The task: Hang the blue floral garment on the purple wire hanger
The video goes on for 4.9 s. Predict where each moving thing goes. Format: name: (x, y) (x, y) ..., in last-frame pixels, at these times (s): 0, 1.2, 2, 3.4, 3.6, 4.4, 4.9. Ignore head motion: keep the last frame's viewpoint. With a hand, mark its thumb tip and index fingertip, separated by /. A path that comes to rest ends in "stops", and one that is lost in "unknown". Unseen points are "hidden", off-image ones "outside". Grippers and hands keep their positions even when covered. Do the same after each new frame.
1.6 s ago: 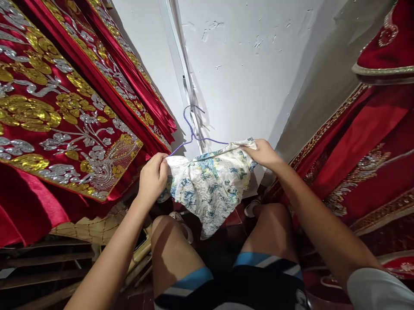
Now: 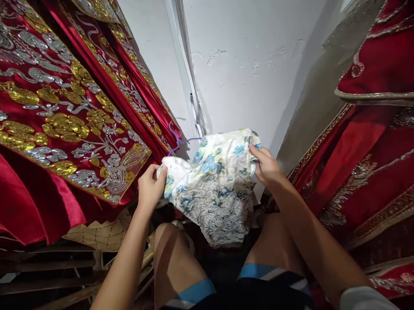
blue floral garment: (213, 185) (204, 204) (193, 203) (208, 200) (208, 205) (219, 196) (240, 213)
purple wire hanger: (183, 143) (200, 157) (203, 161) stops
left hand: (164, 169)/(163, 175) (201, 220)/(197, 209) (214, 228)/(206, 216) (203, 179)/(204, 169) (207, 162)/(209, 166) unknown

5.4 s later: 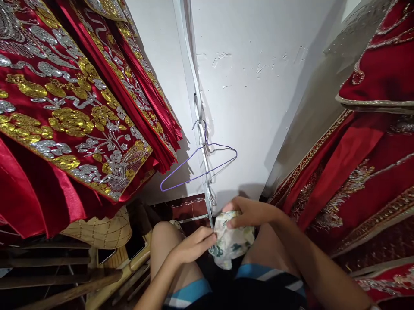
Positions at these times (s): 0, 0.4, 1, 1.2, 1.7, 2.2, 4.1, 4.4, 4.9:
blue floral garment: (230, 239) (210, 213) (227, 216) (236, 212) (217, 208) (206, 211) (227, 199) (221, 202) (209, 208)
purple wire hanger: (203, 160) (203, 160) (203, 160) (203, 160) (203, 160) (218, 161) (225, 139) (221, 144) (212, 155)
right hand: (230, 230)/(231, 232) (223, 170)/(216, 163) (228, 179)/(233, 183) (231, 180)/(236, 184) (241, 170)/(251, 174) (232, 186)/(232, 189) (296, 157)/(271, 159) unknown

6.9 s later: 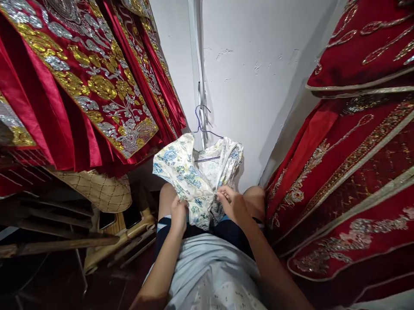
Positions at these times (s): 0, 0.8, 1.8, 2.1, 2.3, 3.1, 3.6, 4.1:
blue floral garment: (197, 179) (193, 178) (190, 176) (201, 180) (211, 188) (215, 218) (191, 195) (197, 193)
left hand: (186, 197)/(183, 194) (209, 207)/(209, 212) (142, 139)/(151, 147) (175, 174)/(177, 184) (190, 174)/(194, 177) (196, 205)/(193, 207) (156, 175)/(158, 176) (175, 152)/(179, 144)
right hand: (220, 193)/(218, 196) (205, 134)/(203, 134) (194, 184)/(192, 186) (202, 194)/(202, 195) (198, 203)/(195, 196) (228, 211)/(220, 210) (213, 163)/(209, 163) (222, 165)/(215, 154)

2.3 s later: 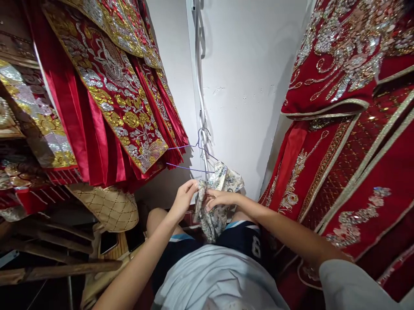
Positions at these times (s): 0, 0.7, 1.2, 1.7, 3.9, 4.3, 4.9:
blue floral garment: (217, 196) (222, 227) (197, 207) (203, 203) (162, 226) (214, 188) (205, 194)
purple wire hanger: (197, 157) (197, 157) (197, 157) (212, 156) (171, 183) (219, 146) (210, 156)
left hand: (199, 183)/(201, 187) (203, 217)/(200, 219) (164, 189)/(165, 191) (183, 166)/(186, 160) (184, 142)/(200, 161) unknown
right hand: (206, 211)/(202, 206) (234, 216)/(226, 216) (215, 175)/(212, 175) (224, 176)/(218, 166) (209, 172)/(206, 170) (253, 156)/(252, 160) (222, 190)/(223, 188)

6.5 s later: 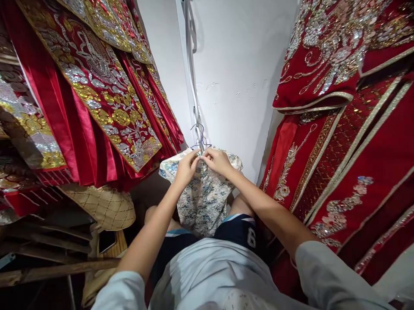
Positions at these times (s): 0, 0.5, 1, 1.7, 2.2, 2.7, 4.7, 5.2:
blue floral garment: (202, 191) (201, 184) (215, 189) (228, 203) (206, 201) (206, 192) (185, 194) (195, 177)
purple wire hanger: (200, 146) (200, 146) (200, 146) (200, 146) (200, 146) (206, 154) hidden hidden
left hand: (200, 159)/(202, 155) (167, 146)/(169, 147) (183, 182)/(184, 185) (219, 200)/(222, 207) (181, 201)/(179, 204) (176, 171)/(173, 172) unknown
right hand: (201, 159)/(204, 160) (197, 189)/(203, 193) (215, 192)/(221, 198) (227, 216)/(224, 209) (220, 171)/(215, 166) (225, 166)/(227, 170) (193, 262)/(183, 204) (203, 220)/(195, 213)

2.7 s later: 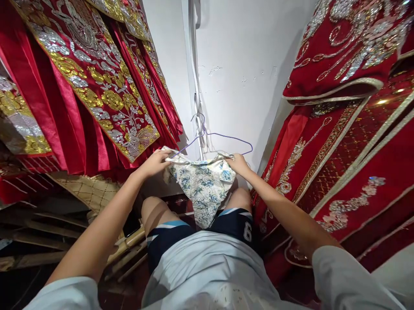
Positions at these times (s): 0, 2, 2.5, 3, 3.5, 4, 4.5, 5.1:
blue floral garment: (204, 185) (182, 187) (193, 169) (191, 182) (191, 180) (196, 174) (196, 178) (198, 183)
purple wire hanger: (207, 144) hidden hidden (196, 139) stops
right hand: (225, 159)/(227, 163) (188, 262)/(179, 198) (201, 215)/(192, 207) (203, 196)/(207, 196) (207, 198)/(209, 203) (200, 192)/(205, 193) (200, 142)/(201, 143) (199, 159)/(199, 163)

